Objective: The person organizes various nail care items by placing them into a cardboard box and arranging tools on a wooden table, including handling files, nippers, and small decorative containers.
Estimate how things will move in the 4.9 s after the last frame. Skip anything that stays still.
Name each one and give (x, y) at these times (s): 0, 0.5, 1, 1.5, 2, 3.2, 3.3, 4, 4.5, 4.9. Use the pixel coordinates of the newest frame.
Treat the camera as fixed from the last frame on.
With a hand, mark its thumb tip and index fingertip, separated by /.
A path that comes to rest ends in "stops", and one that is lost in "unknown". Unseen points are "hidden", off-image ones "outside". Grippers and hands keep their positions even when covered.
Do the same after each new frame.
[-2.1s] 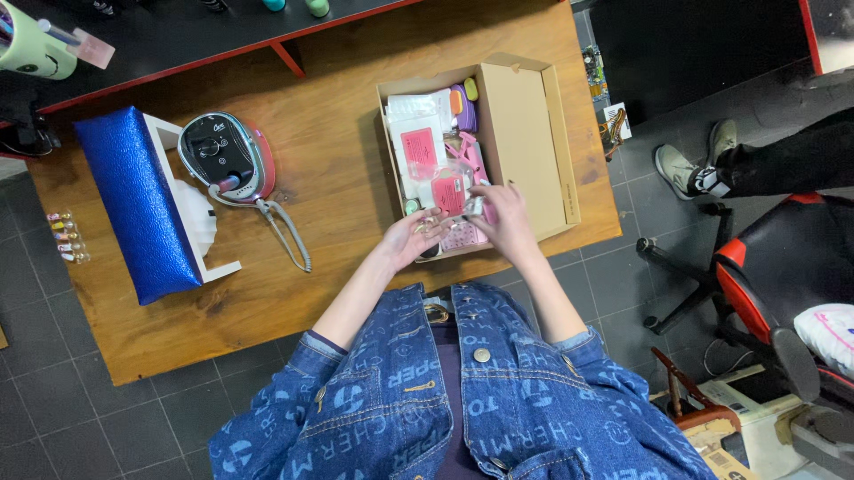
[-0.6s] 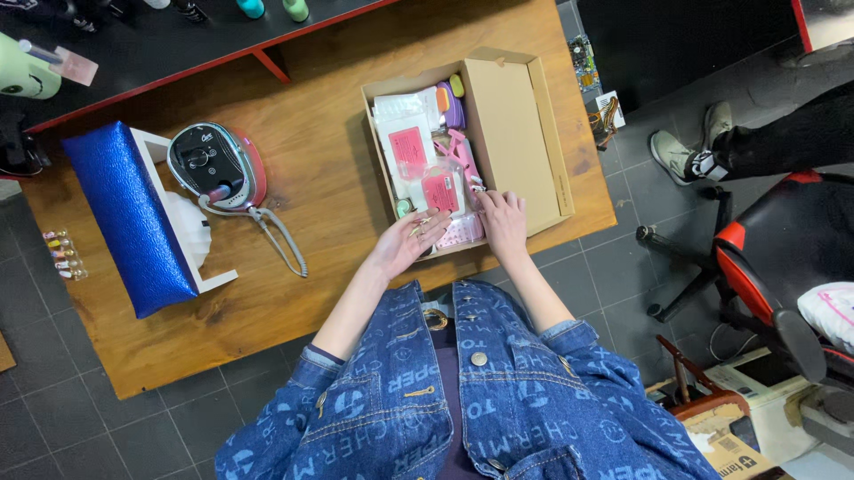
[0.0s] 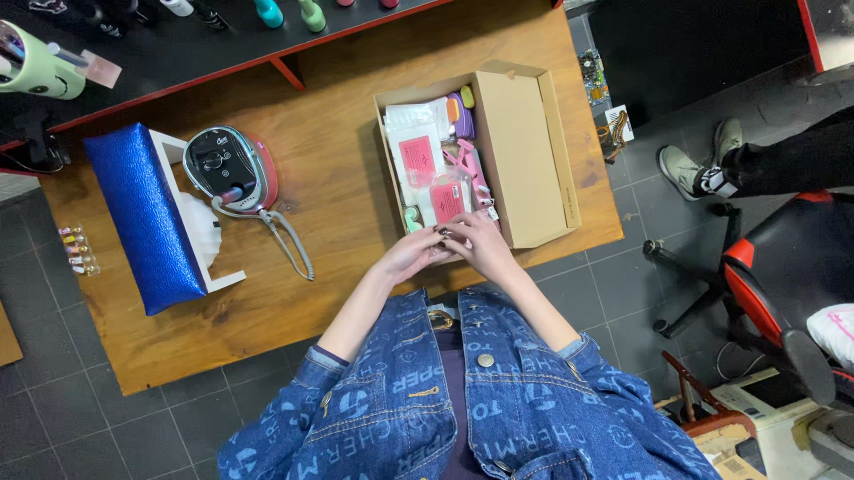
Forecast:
small clear nail decoration jar: (442, 237) (485, 209) (479, 163) (467, 155) (467, 154) hidden hidden hidden hidden hidden
small clear nail decoration jar: hidden (433, 247) (426, 243) (422, 239) (420, 238) (440, 239) (442, 239) (488, 179) (482, 180) (480, 182)
left hand: (448, 232)/(460, 224) (436, 228)/(452, 223) (431, 237)/(444, 220) (419, 225)/(434, 218) (417, 221)/(432, 217) (444, 246)/(446, 198) (446, 245)/(445, 198) (415, 245)/(421, 225) stops
right hand: (445, 244)/(443, 232) (470, 216)/(470, 204) (480, 166)/(480, 161) (472, 160)/(470, 156) (477, 161)/(472, 158) (445, 244)/(435, 236) (447, 243)/(436, 237) (490, 183)/(487, 173) (485, 179)/(485, 175) (484, 180)/(483, 179)

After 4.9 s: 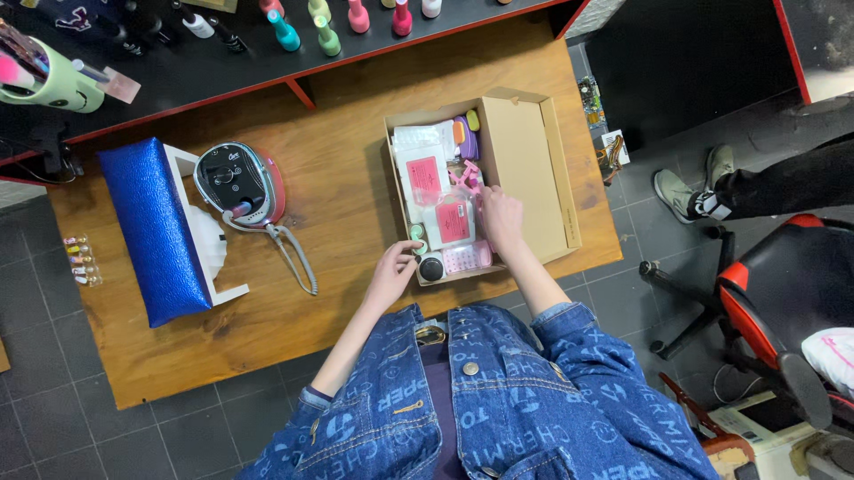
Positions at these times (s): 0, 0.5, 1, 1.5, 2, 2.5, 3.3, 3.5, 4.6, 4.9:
strip of colorful nail tips: (81, 260) (81, 260) (81, 260) (81, 260) (81, 260) (81, 260) (81, 260) (81, 260) (106, 283) (121, 315)
left hand: (414, 263)/(420, 245) (404, 263)/(409, 244) (378, 273)/(383, 261) (329, 331)/(342, 323) (281, 415)/(281, 403) outside (91, 433)/(98, 424) (83, 429)/(91, 418) (54, 337)/(57, 323) (70, 328)/(77, 314)
right hand: (485, 201)/(483, 200) (496, 212)/(491, 203) (438, 266)/(429, 258) (396, 299)/(386, 295) (311, 374)/(297, 373) (195, 456)/(188, 450) (93, 316)/(87, 306) (88, 307)/(89, 298) (105, 301)/(97, 291) (116, 326)/(104, 315)

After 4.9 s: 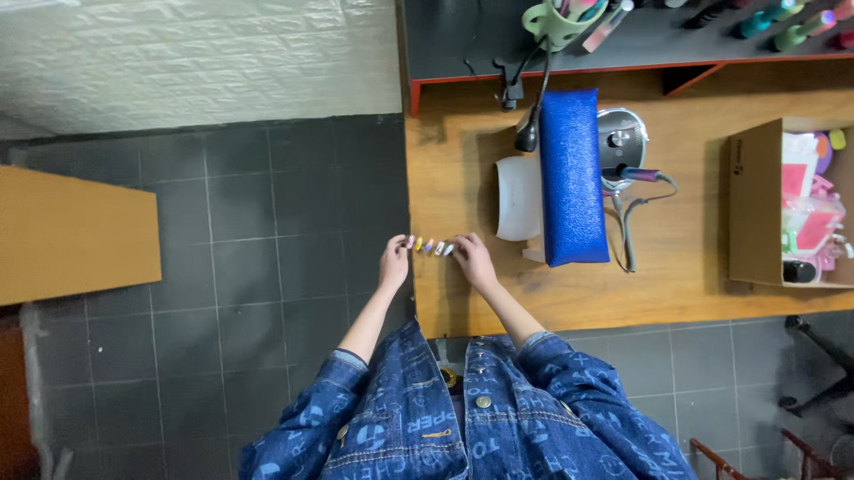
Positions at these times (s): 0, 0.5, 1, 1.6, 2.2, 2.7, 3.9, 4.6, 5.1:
strip of colorful nail tips: (430, 245) (432, 259) (478, 293) (569, 349) (727, 408) (814, 385) outside outside outside
left hand: (402, 246)/(404, 235) (407, 249)/(410, 248) (451, 277)/(453, 276) (539, 322)/(538, 321) (680, 370)/(677, 367) (762, 345)/(754, 341) (822, 221)/(809, 218) (774, 230)/(763, 225) (758, 236)/(751, 230)
right hand: (453, 254)/(448, 240) (455, 268)/(452, 254) (500, 312)/(504, 293) (597, 379)/(602, 358) (753, 441)/(760, 419) (833, 414)/(834, 395) outside outside (834, 182)/(824, 181)

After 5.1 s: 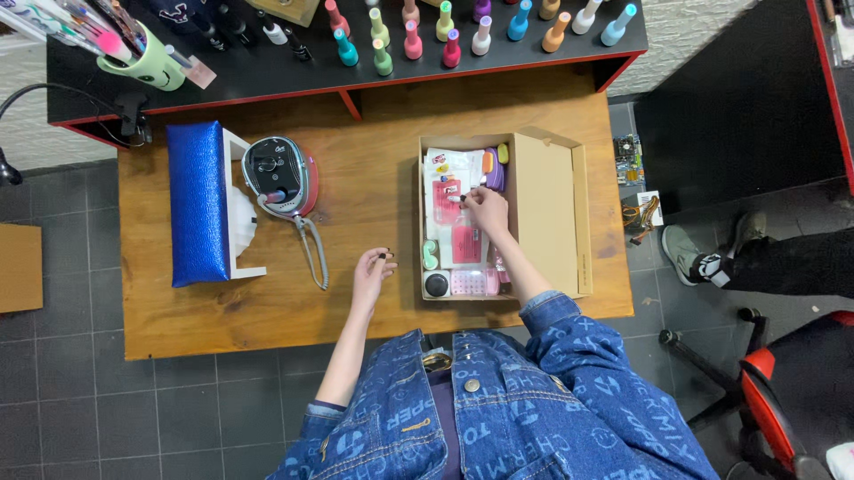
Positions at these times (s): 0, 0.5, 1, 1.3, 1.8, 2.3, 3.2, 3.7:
cardboard shoebox with hinged lid: (503, 216) (503, 216) (503, 216) (503, 216) (497, 210) (500, 208) (500, 199) (465, 206)
left hand: (383, 256)/(385, 249) (389, 260)/(390, 254) (414, 270)/(409, 244) (440, 289)/(430, 240) (441, 291)/(429, 239) (441, 290)/(430, 241) (440, 289)/(429, 240) (415, 247)/(422, 224)
right hand: (465, 201)/(465, 200) (469, 205)/(470, 198) (523, 265)/(529, 253) (528, 284)/(545, 270) (566, 301)/(587, 304) (545, 287)/(554, 286) (513, 301)/(543, 289) (478, 304)/(490, 280)

